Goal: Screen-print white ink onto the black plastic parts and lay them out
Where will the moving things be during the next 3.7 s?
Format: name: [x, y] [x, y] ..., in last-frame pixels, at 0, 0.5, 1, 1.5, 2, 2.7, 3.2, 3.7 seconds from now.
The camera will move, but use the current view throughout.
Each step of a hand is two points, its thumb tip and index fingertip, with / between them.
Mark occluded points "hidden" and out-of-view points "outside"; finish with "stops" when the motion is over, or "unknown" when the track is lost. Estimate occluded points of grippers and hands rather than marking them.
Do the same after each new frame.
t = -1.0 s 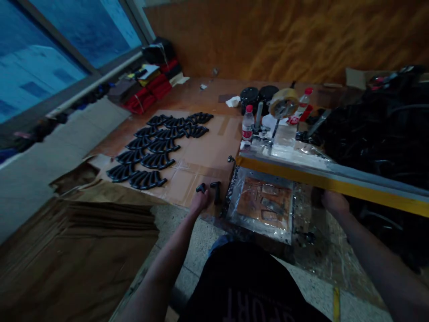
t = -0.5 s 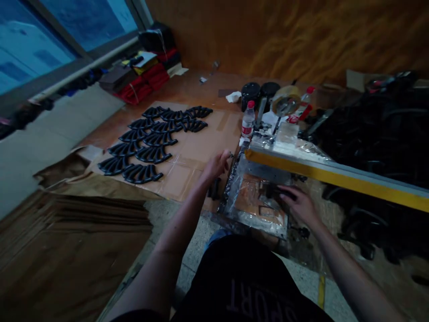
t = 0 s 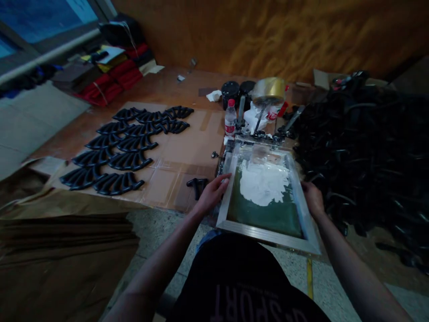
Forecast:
aluminium screen-printing frame: [263, 192] [257, 189] [258, 191] [301, 164] [297, 161] [297, 161] [268, 190] [259, 190]
small ink squeegee: [260, 157] [251, 189] [251, 190] [269, 132] [269, 132] [269, 132] [269, 132] [251, 188]
black plastic handle part: hidden hidden hidden [255, 189] [226, 190] [199, 189] [192, 189] [192, 189]
black plastic handle part: hidden hidden hidden hidden [250, 189] [269, 188] hidden hidden
left hand: [228, 180]/[231, 176] [229, 189]/[227, 180] [229, 189]/[227, 179] [227, 143]/[236, 144] [227, 192]/[228, 194] [208, 166]/[208, 172] [225, 178]/[229, 175] [230, 190]/[226, 181]
right hand: [295, 183]/[291, 180] [258, 193]/[253, 192] [255, 194]/[248, 189] unknown

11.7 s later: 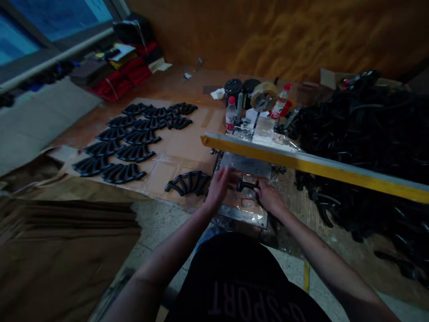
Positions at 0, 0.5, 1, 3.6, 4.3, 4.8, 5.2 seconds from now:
black plastic handle part: [206, 183] [201, 180] [196, 169] hidden hidden hidden hidden
black plastic handle part: [200, 182] [200, 182] [192, 170] hidden hidden hidden hidden
black plastic handle part: [192, 181] [192, 181] [185, 169] hidden hidden hidden hidden
black plastic handle part: [184, 182] [184, 182] [178, 169] hidden hidden hidden hidden
black plastic handle part: [174, 186] [174, 186] [169, 168] hidden hidden hidden hidden
black plastic handle part: [247, 185] [167, 196] [165, 171] hidden hidden hidden hidden
left hand: [233, 169]/[238, 173] [178, 194]/[184, 197] [171, 174]/[172, 181] unknown
right hand: [256, 190]/[257, 189] [197, 194]/[199, 190] [184, 183]/[190, 177] [345, 211]/[357, 213] [322, 209]/[323, 202] [250, 190]/[245, 185] [265, 188]/[267, 181]

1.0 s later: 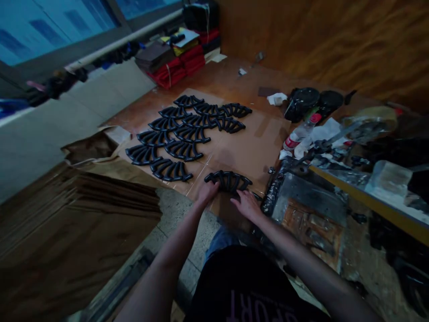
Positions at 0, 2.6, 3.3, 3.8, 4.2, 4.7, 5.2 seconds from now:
aluminium screen-printing frame: [375, 192] [375, 192] [375, 192] [375, 192] [375, 192] [375, 192] [356, 217]
black plastic handle part: hidden hidden hidden [362, 267] [356, 260] [363, 261] [379, 273]
right hand: [233, 199]/[237, 192] outside outside/[428, 286] [321, 238]/[313, 226] [341, 240]/[334, 225] [351, 236]/[340, 223] [404, 267]/[385, 250]

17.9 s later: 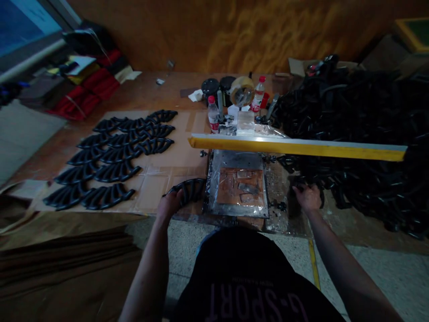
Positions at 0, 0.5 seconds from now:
black plastic handle part: [169, 195] [159, 201]
black plastic handle part: [296, 186] [240, 180]
left hand: [183, 190]/[181, 200] [194, 134]/[208, 139]
right hand: [296, 188]/[300, 186] [250, 185]/[241, 180]

